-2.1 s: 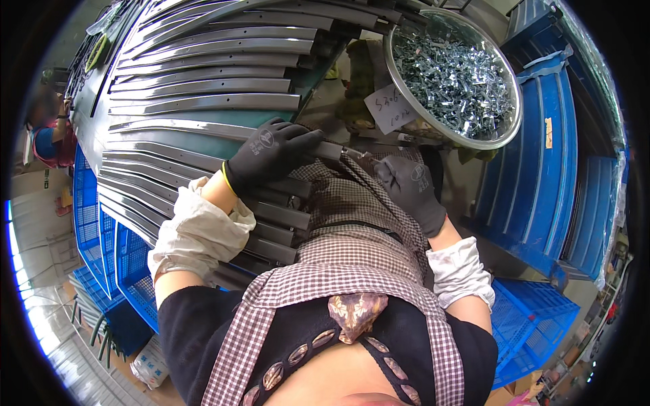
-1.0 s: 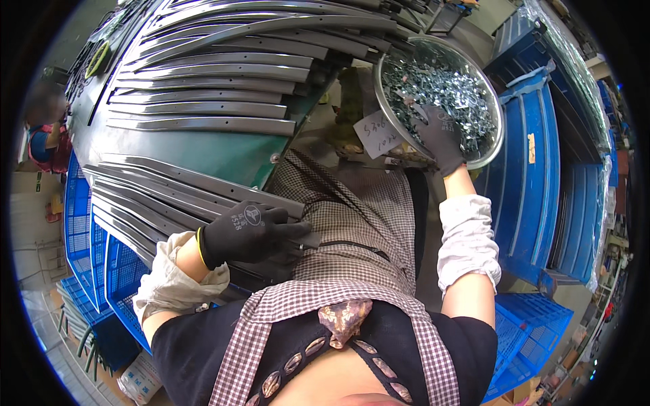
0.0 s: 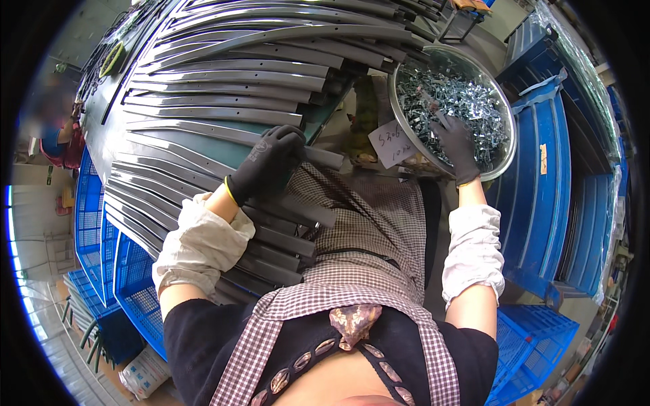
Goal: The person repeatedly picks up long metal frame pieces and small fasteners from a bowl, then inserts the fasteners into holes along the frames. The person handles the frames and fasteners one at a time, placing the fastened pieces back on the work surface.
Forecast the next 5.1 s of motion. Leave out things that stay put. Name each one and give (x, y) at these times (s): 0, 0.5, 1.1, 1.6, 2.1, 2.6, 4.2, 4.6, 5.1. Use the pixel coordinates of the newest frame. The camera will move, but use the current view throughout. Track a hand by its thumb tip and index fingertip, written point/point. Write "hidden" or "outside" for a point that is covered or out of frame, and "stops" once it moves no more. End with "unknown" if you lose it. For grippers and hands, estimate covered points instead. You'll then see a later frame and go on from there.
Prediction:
long gray metal frame piece: (229, 133) (237, 143) (242, 142) (242, 142) (238, 143) (241, 145) (222, 164) stops
long gray metal frame piece: (211, 113) (211, 113) (211, 113) (211, 113) (211, 113) (211, 113) (221, 127) (245, 134) (250, 136)
small metal insertion tool: (437, 112) (473, 110) (366, 196) (367, 187) (355, 170) (377, 194) (463, 118) (481, 131) (373, 177)
small silver clip fastener: hidden (463, 118) (349, 203) (364, 206) hidden hidden hidden hidden hidden
small silver clip fastener: hidden hidden hidden hidden hidden hidden hidden (457, 138) (357, 198)
left hand: (300, 160)/(297, 153) (305, 172)/(308, 161) (334, 228)/(343, 218) (336, 204)/(354, 178) (319, 181)/(337, 160) (321, 179)/(337, 158) (282, 145)/(290, 127) (326, 159)/(328, 147) (348, 209)/(354, 191)
right hand: (433, 122)/(443, 122) (465, 112)/(462, 119) (353, 224)/(352, 207) (366, 214)/(367, 184) (358, 186)/(359, 176) (390, 199)/(396, 201) (458, 127)/(457, 125) (463, 138)/(462, 132) (362, 205)/(359, 190)

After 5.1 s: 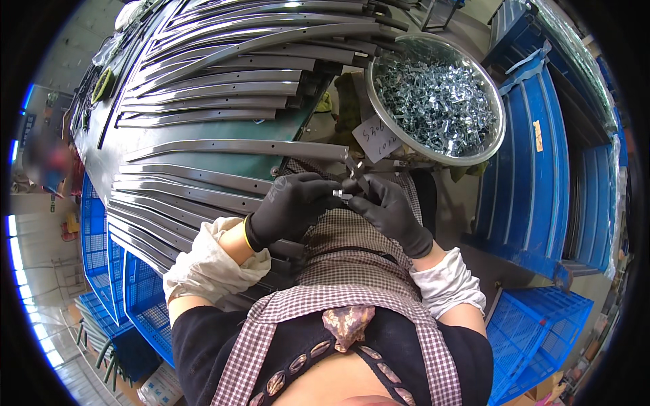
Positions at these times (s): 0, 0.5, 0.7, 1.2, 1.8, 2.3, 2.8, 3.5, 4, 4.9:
long gray metal frame piece: (232, 146) (232, 146) (231, 145) (228, 151) (230, 153) (229, 150) (231, 149) (197, 195) (213, 176) (213, 176)
long gray metal frame piece: (198, 116) (198, 116) (198, 116) (198, 116) (198, 116) (198, 116) (198, 116) (198, 116) (197, 116) (223, 139)
small metal insertion tool: (356, 173) (348, 178) (363, 164) (342, 171) (374, 185) (364, 186) (368, 188) (436, 116) (456, 104) (438, 137)
small silver clip fastener: (342, 195) (346, 202) (357, 175) hidden hidden hidden hidden hidden hidden hidden
left hand: (334, 207)/(338, 188) (327, 204)/(347, 181) (322, 173)/(334, 145) (314, 178)/(328, 155) (313, 177)/(326, 154) (310, 176)/(323, 156) (312, 180)/(328, 159) (293, 247)/(303, 221) (257, 133)/(254, 101) (296, 160)/(300, 145)
right hand: (349, 201)/(344, 187) (349, 208)/(344, 191) (362, 184)/(358, 166) (354, 178)/(351, 166) (380, 187)/(388, 188) (365, 186)/(372, 185) (370, 189)/(376, 188) (438, 129)/(439, 111) (449, 113)/(448, 113) (430, 147)/(423, 149)

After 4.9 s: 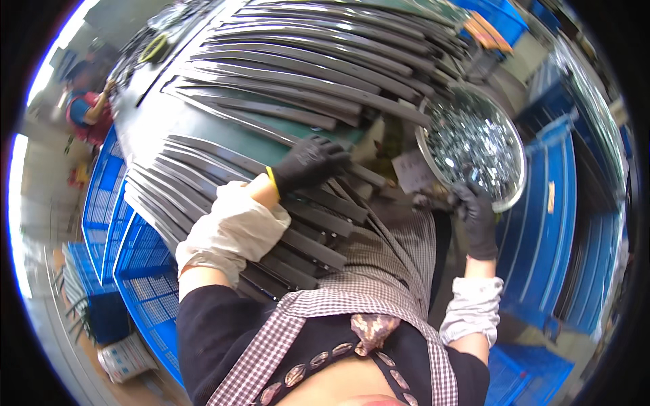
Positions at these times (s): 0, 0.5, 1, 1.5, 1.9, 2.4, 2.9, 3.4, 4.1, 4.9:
long gray metal frame piece: (269, 134) (268, 143) (264, 143) (269, 145) (269, 145) (271, 146) (270, 152) (270, 151) (249, 150) (244, 167)
long gray metal frame piece: (259, 109) (259, 109) (259, 109) (259, 109) (259, 109) (259, 109) (259, 109) (259, 109) (259, 109) (243, 104)
small metal insertion tool: (467, 181) (425, 201) (409, 200) (379, 203) (375, 214) (390, 186) (382, 185) (399, 211) (461, 176) (472, 167)
small silver clip fastener: hidden (404, 210) (385, 213) (369, 219) (371, 231) (385, 203) hidden hidden hidden hidden
left hand: (337, 172)/(345, 159) (331, 171)/(340, 160) (336, 182)/(353, 166) (352, 232)/(364, 221) (353, 242)/(361, 231) (341, 186)/(355, 168) (344, 191)/(358, 174) (343, 189)/(359, 173) (344, 210)/(368, 191) (309, 129)/(312, 99)
right hand: (459, 188)/(452, 188) (420, 211)/(413, 218) (401, 213)/(393, 223) (373, 227)/(379, 206) (372, 246)/(373, 213) (390, 209)/(396, 188) (379, 196)/(384, 196) (405, 215)/(410, 217) (455, 186)/(465, 172) (469, 178)/(473, 167)

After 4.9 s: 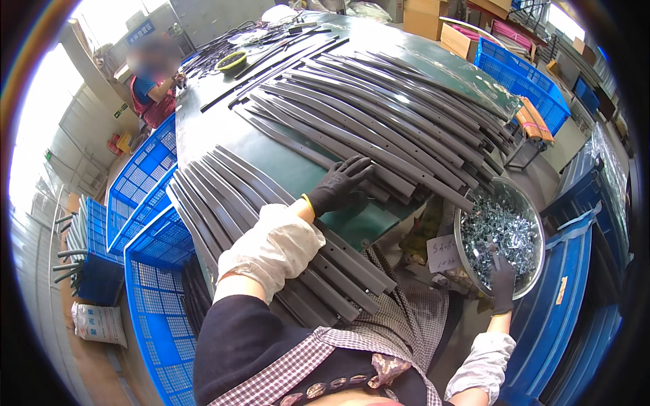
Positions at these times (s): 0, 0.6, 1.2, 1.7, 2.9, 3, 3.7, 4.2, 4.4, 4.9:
long gray metal frame piece: (310, 154) (310, 181) (331, 197) (333, 200) (346, 210) (346, 210) (337, 204) (334, 205) stops
small metal insertion tool: (495, 257) (505, 254) (463, 276) (446, 280) (412, 271) (411, 270) (424, 258) (416, 253) (427, 277) (420, 280)
small silver clip fastener: hidden hidden (449, 277) (430, 284) (399, 286) (399, 289) (414, 268) hidden hidden hidden
left hand: (362, 195)/(372, 169) (361, 223)/(369, 214) (372, 244)/(389, 234) (381, 240)/(390, 231) (381, 292)/(394, 287) (379, 292)/(392, 289) (386, 254)/(404, 238) (386, 258)/(404, 246) stops
right hand: (490, 266)/(495, 257) (500, 262)/(499, 257) (452, 282)/(448, 283) (431, 289)/(429, 285) (397, 295)/(404, 277) (397, 296)/(408, 272) (420, 275)/(424, 257) (416, 265)/(421, 267) (430, 281)/(434, 285) (421, 281)/(427, 283)

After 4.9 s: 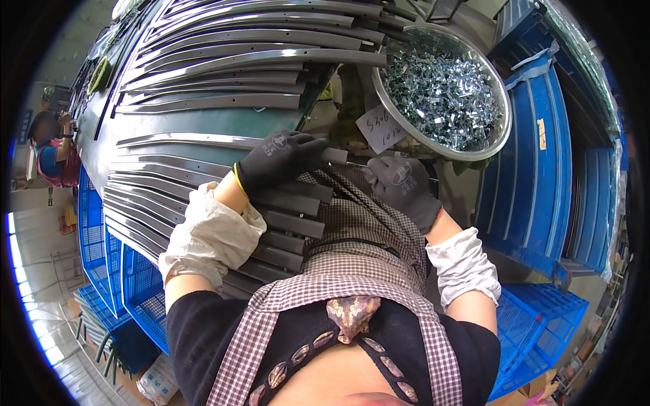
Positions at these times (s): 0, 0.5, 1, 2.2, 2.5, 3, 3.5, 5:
long gray metal frame piece: (225, 141) (210, 193) (214, 174) hidden hidden hidden hidden hidden
long gray metal frame piece: (254, 59) (254, 59) (242, 61) (247, 145) (242, 137) (242, 137) (244, 137) (235, 146)
small metal insertion tool: (366, 171) (450, 97) (453, 99) (422, 146) (390, 167) (354, 174) (375, 154) (394, 162)
small silver clip fastener: hidden hidden hidden (398, 165) (364, 180) (354, 194) (366, 166) hidden
left hand: (313, 164)/(328, 142) (308, 231)/(326, 198) (254, 78)/(255, 49) (241, 152)/(245, 133) (283, 173)/(287, 149) (334, 204)/(347, 190) (322, 158)/(336, 133) (315, 175)/(332, 146)
right hand: (367, 172)/(376, 170) (440, 115)/(454, 94) (446, 109)/(451, 112) (409, 164)/(401, 161) (380, 194)/(374, 185) (352, 207)/(347, 189) (369, 180)/(371, 160) (402, 164)/(407, 156)

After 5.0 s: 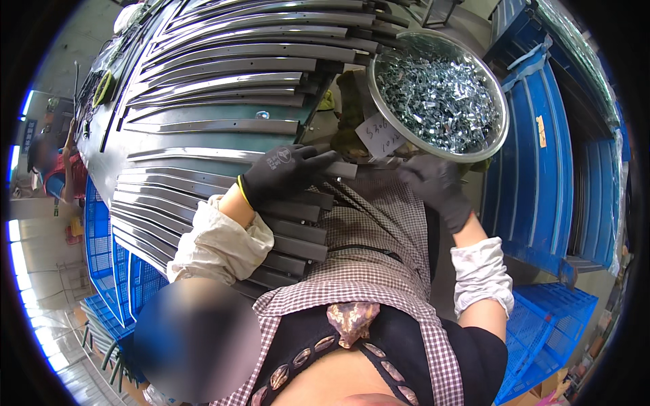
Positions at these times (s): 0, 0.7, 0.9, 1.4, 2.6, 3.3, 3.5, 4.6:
long gray metal frame piece: (239, 156) (218, 184) (218, 184) (218, 184) (218, 184) hidden hidden hidden
long gray metal frame piece: (211, 126) (206, 126) (217, 129) (236, 143) (238, 149) stops
small metal insertion tool: (394, 168) (442, 111) (445, 112) (492, 120) (342, 184) (346, 164) (350, 159) (374, 179)
small silver clip fastener: hidden hidden hidden (479, 123) (340, 203) hidden hidden hidden
left hand: (317, 184)/(333, 154) (260, 135)/(264, 116) (269, 140)/(274, 123) (303, 160)/(310, 148) (339, 191)/(330, 199) (316, 176)/(329, 157) (315, 175)/(328, 156) (317, 172)/(329, 151)
right hand: (401, 170)/(406, 162) (446, 118)/(448, 107) (450, 118)/(451, 108) (472, 120)/(472, 112) (348, 211)/(352, 173) (352, 177)/(352, 162) (357, 171)/(363, 164) (374, 180)/(383, 179)

